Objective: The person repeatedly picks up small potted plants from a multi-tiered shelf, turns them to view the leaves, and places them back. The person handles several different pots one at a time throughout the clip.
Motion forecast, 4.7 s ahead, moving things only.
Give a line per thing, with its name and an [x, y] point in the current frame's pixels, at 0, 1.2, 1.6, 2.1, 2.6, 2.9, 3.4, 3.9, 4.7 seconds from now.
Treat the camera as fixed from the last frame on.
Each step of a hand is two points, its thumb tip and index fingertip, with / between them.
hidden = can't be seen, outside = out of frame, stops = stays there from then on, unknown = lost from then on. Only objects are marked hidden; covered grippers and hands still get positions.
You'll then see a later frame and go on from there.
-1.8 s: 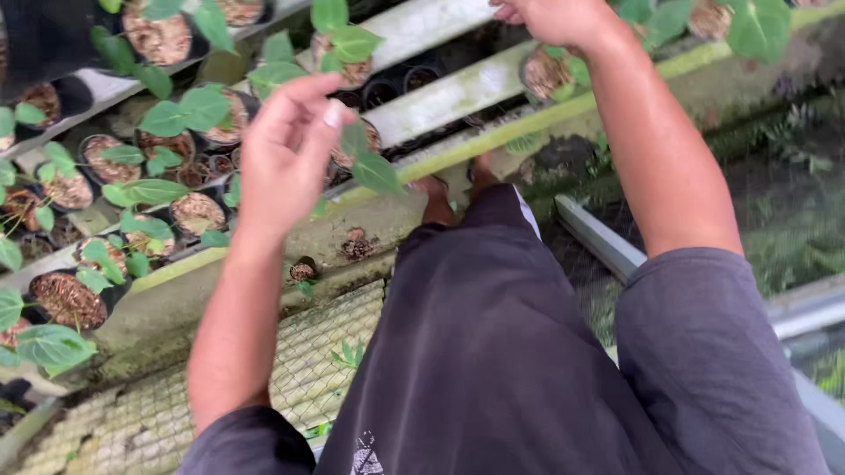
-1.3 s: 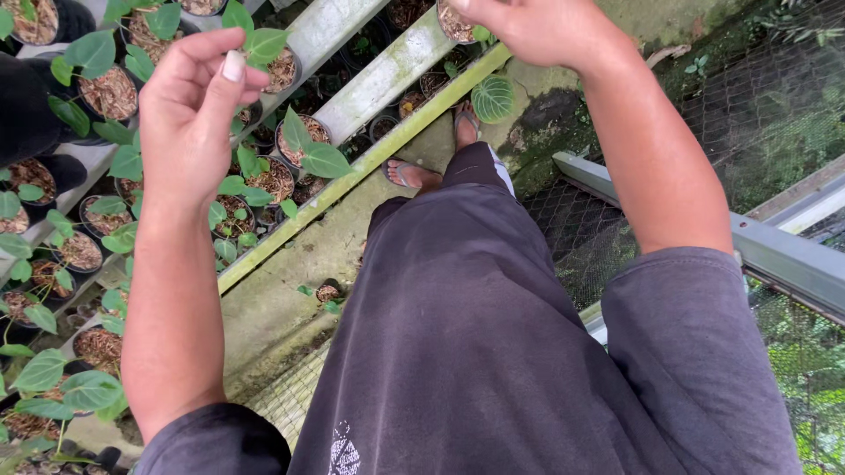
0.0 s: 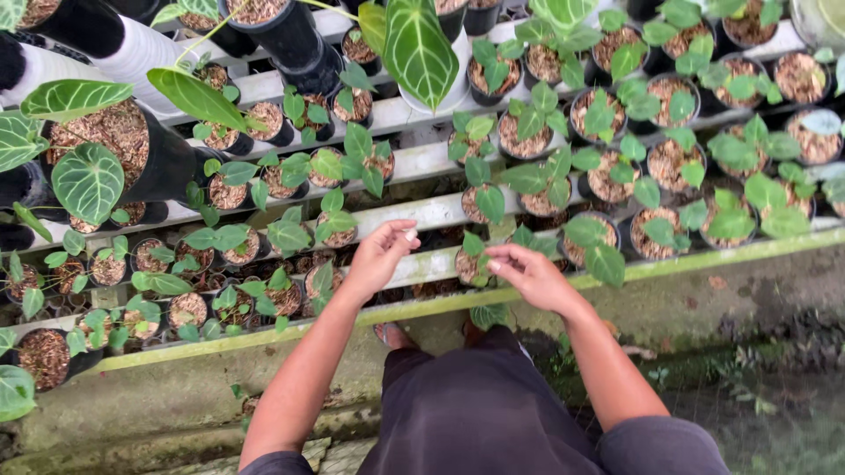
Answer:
large veined-leaf plant in black pot: [442, 11] outside outside outside outside outside outside stops
left hand: [411, 236]/[415, 225] [451, 67]/[418, 51] [450, 93]/[420, 59] [444, 97]/[416, 55] [438, 104]/[411, 59] [438, 102]/[409, 60] [397, 148]/[395, 127] [382, 158]/[385, 149] [421, 233]/[421, 214]
right hand: [494, 265]/[488, 252] [472, 45]/[470, 40] [480, 52]/[479, 45] [478, 58]/[479, 47] [473, 61]/[474, 47] [470, 61]/[472, 45] [477, 102]/[477, 80] [497, 174]/[496, 150] [486, 242]/[486, 219]

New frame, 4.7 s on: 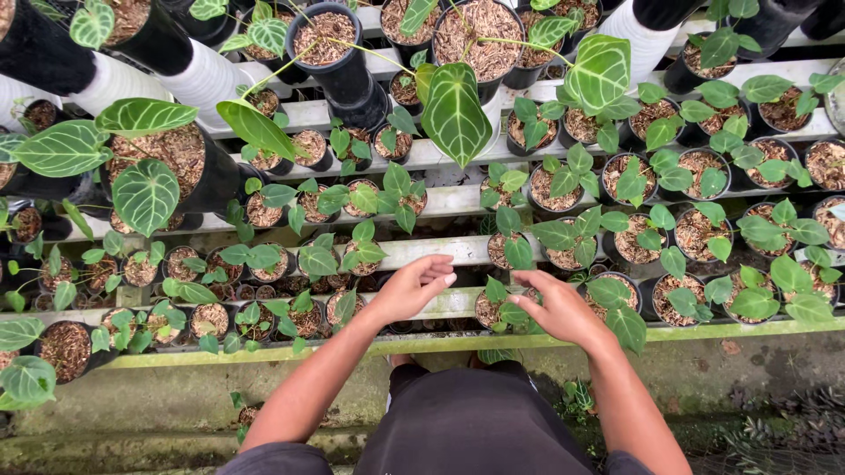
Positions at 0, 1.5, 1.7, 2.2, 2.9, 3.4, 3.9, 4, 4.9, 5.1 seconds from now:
long-stemmed plant in tall dark gray pot: [329, 46] [329, 46] [329, 46] [329, 46] [329, 46] [329, 46] [329, 46] [329, 46] [344, 54] [350, 65]
left hand: [450, 279]/[451, 259] [412, 323]/[414, 300] [413, 323]/[416, 300] [429, 292]/[433, 274] [425, 289]/[429, 270] [417, 297]/[421, 277] [414, 314]/[416, 292] [411, 315]/[413, 293] [310, 214]/[307, 183] [275, 210]/[271, 181]
right hand: [514, 296]/[515, 273] [492, 271]/[497, 274] [492, 223]/[502, 227] [462, 143]/[458, 145] [498, 152]/[492, 148] [502, 260]/[502, 273] [487, 275]/[488, 288] [482, 275]/[483, 288] [359, 115]/[395, 82] [362, 116]/[395, 78]

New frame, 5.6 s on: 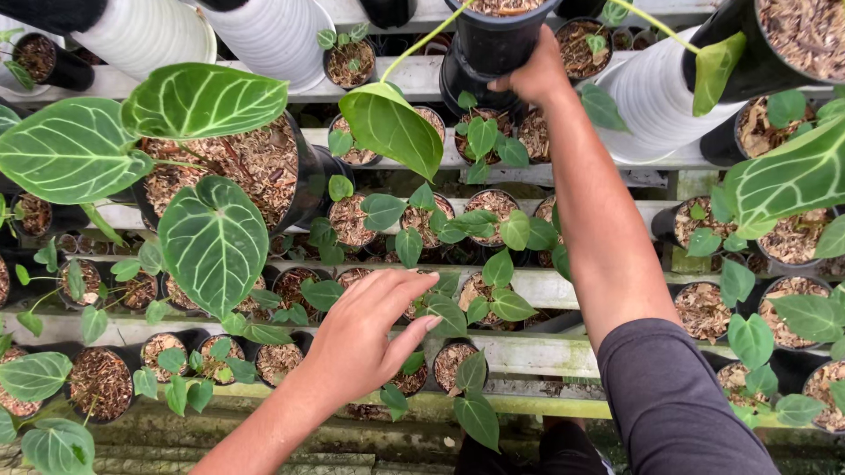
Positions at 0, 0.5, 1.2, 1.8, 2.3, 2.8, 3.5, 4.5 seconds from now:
long-stemmed plant in tall dark gray pot: [500, 24] [494, 32] [481, 16] outside outside outside hidden hidden
left hand: [431, 324]/[430, 277] [438, 330]/[437, 285] [435, 336]/[434, 292] [445, 358]/[442, 308] [527, 426]/[526, 371] outside/[750, 438] [727, 444]/[715, 413] [624, 384]/[612, 360]
right hand: [489, 85]/[523, 27] [489, 85]/[518, 31] [478, 86]/[511, 32] [480, 101]/[525, 44] [581, 355]/[571, 331] [794, 426]/[770, 394] outside outside

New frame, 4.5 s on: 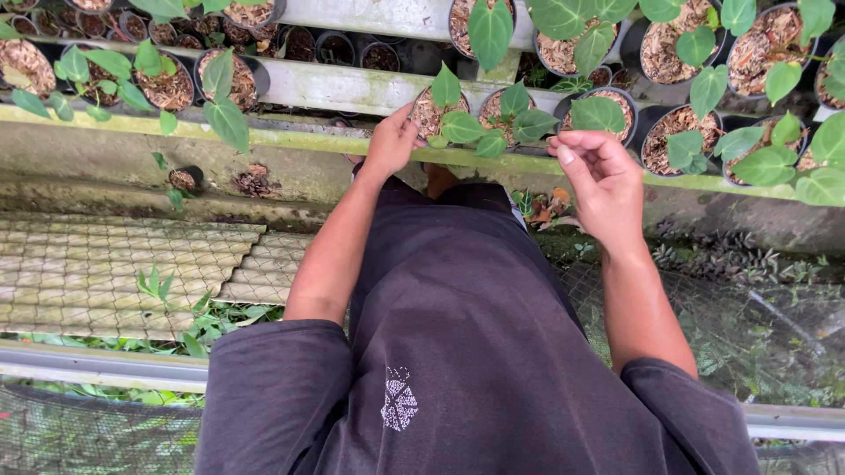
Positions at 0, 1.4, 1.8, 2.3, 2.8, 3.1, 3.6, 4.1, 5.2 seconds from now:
small potted seedling with light green leaves: [440, 115] [329, 110] [309, 97] [304, 96] stops
small potted seedling with two dark leaves: [481, 24] [481, 24] [481, 24] [481, 24] [481, 24] [481, 24] [476, 22] [463, 36] [464, 119]
left hand: [418, 121]/[418, 100] [89, 129]/[54, 74] [137, 122]/[120, 75] [154, 134]/[146, 92] [232, 137]/[232, 101] [396, 93]/[402, 69] [457, 39]/[446, 17] [432, 61]/[427, 32] [445, 172]/[413, 100]
right hand: [563, 154]/[565, 140] [381, 122]/[372, 95] [353, 103]/[346, 81] [351, 103]/[345, 79] [380, 114]/[386, 96] [446, 140]/[451, 124] [539, 168]/[542, 153] [535, 150]/[537, 131] [525, 121]/[517, 92]

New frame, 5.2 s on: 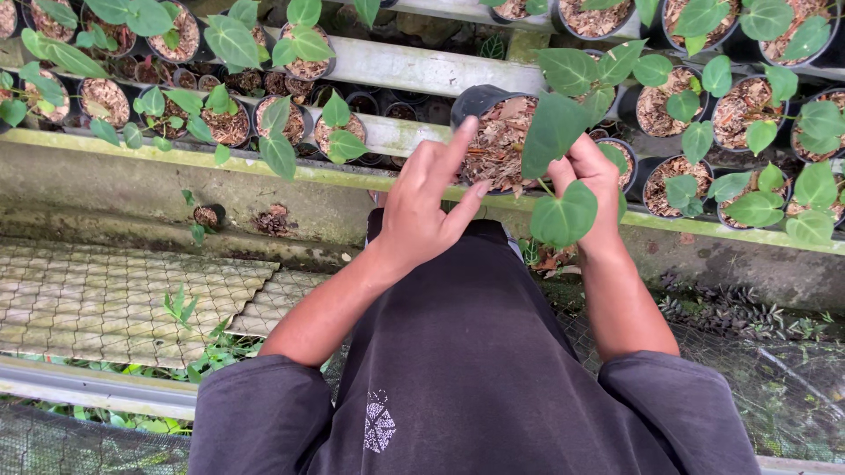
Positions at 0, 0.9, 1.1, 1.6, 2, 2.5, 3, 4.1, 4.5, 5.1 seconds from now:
small potted seedling with two dark leaves: [502, 139] [381, 71] [376, 66] stops
small potted seedling with three heart-shaped leaves: [613, 161] [613, 161] [613, 161] [613, 161] [613, 161] [613, 161] [613, 161] [519, 160] [519, 159] [462, 228]
left hand: [481, 187]/[463, 121] [352, 193]/[343, 155] [353, 190]/[346, 152] [359, 172]/[353, 130] [362, 184]/[357, 144] [352, 184]/[356, 147] [372, 199]/[383, 163] [477, 227]/[473, 192] [463, 242]/[458, 210] [439, 282]/[419, 201]
right hand: [547, 150]/[539, 127] [415, 70]/[412, 65] [409, 64]/[407, 61] [405, 62]/[405, 57] [407, 64]/[409, 56] [460, 149]/[466, 139] [474, 226]/[475, 221] [541, 174]/[532, 169] [538, 170]/[528, 169] [515, 233]/[499, 233]

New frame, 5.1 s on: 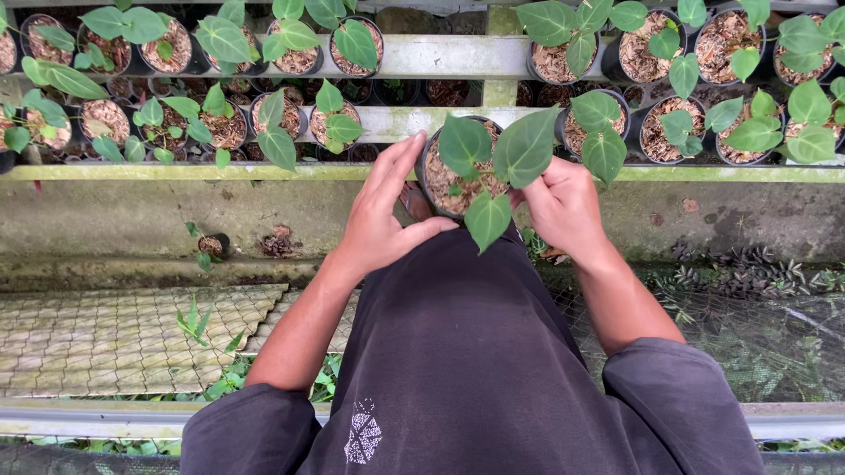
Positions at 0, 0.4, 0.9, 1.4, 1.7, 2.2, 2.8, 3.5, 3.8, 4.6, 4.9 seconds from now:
small potted seedling with three heart-shaped leaves: [465, 168] [431, 222] [402, 264] [378, 263] [348, 283] [363, 286] [380, 278] [374, 262] [385, 260] [372, 269] [366, 259]
left hand: [450, 225]/[418, 136] [431, 242]/[400, 164] [423, 270]/[391, 194] [422, 269]/[380, 185] [421, 275]/[375, 185] [431, 273]/[372, 198] [436, 268]/[385, 196] [423, 272]/[399, 171] [425, 276]/[403, 171] [418, 276]/[389, 169] [416, 267]/[384, 162]
right hand: [518, 165]/[502, 170] [512, 192]/[493, 196] [500, 217]/[486, 221] [489, 225]/[480, 216] [481, 247]/[475, 231] [500, 325]/[540, 213] [513, 301]/[559, 222] [473, 328]/[498, 276] [410, 366]/[425, 284] [480, 287]/[502, 241] [491, 261]/[515, 231]

